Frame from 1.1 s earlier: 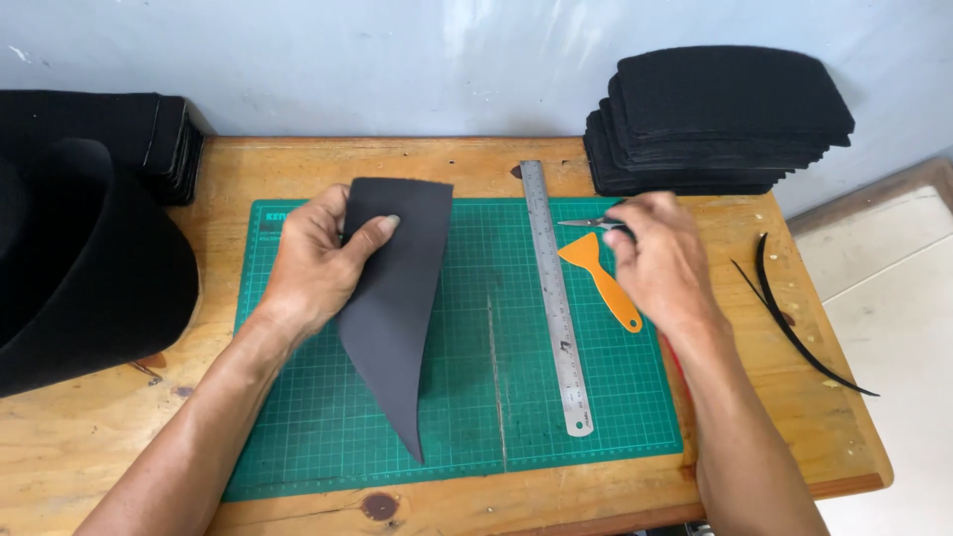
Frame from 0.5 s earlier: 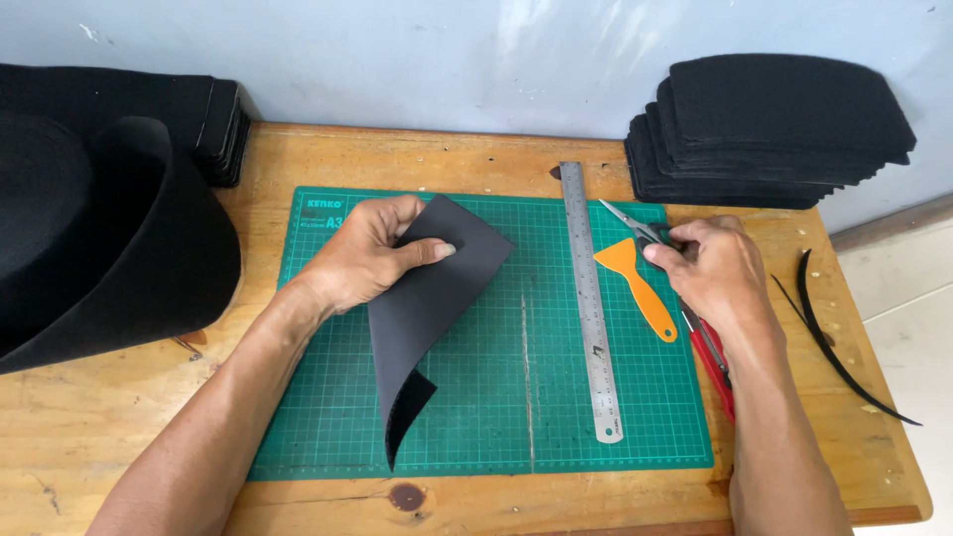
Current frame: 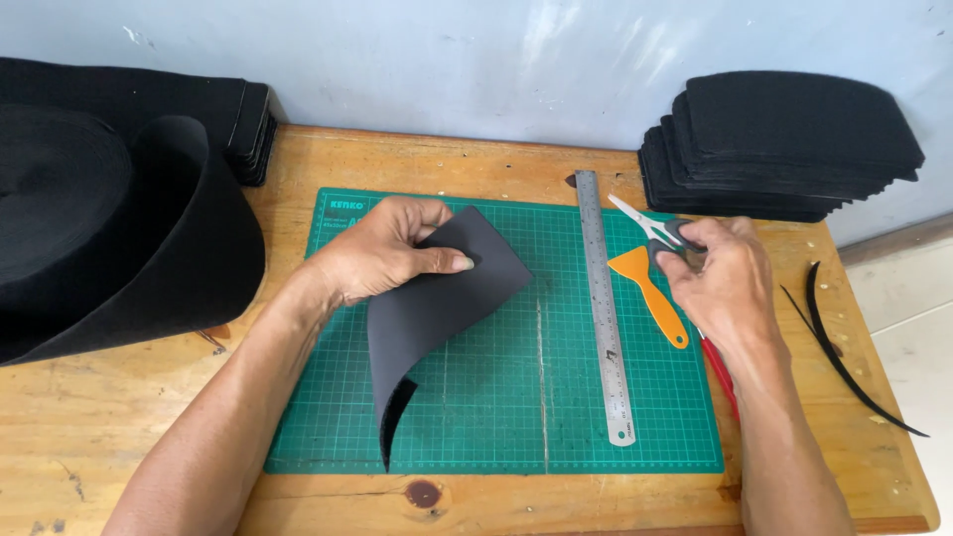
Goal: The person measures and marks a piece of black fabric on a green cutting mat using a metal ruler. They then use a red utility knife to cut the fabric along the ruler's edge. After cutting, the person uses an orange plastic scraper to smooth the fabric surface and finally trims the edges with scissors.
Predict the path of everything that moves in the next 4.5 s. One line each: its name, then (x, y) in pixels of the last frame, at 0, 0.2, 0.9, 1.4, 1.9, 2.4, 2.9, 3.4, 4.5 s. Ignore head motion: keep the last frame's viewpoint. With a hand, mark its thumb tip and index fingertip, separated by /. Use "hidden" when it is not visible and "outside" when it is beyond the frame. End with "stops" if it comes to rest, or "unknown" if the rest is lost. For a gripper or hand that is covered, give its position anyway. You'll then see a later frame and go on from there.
black fabric piece: (426, 313) (433, 326) (422, 320) (420, 304) (400, 268) (403, 278) (410, 284) stops
black-handled scissors: (655, 231) (567, 232) (553, 231) (554, 230) (532, 270) (524, 275) stops
left hand: (463, 263)/(458, 252) (479, 275)/(479, 260) (521, 300)/(485, 247) (493, 261)/(472, 222) (468, 203)/(451, 171) (476, 219)/(459, 180) (479, 222)/(462, 187) (481, 226)/(468, 187) (478, 224)/(460, 196)
right hand: (664, 260)/(672, 234) (566, 278)/(574, 245) (524, 267)/(556, 239) (524, 261)/(541, 248) (532, 300)/(533, 316) (522, 300)/(522, 318) (515, 300)/(515, 318) (517, 297)/(520, 321) (517, 298)/(521, 323)

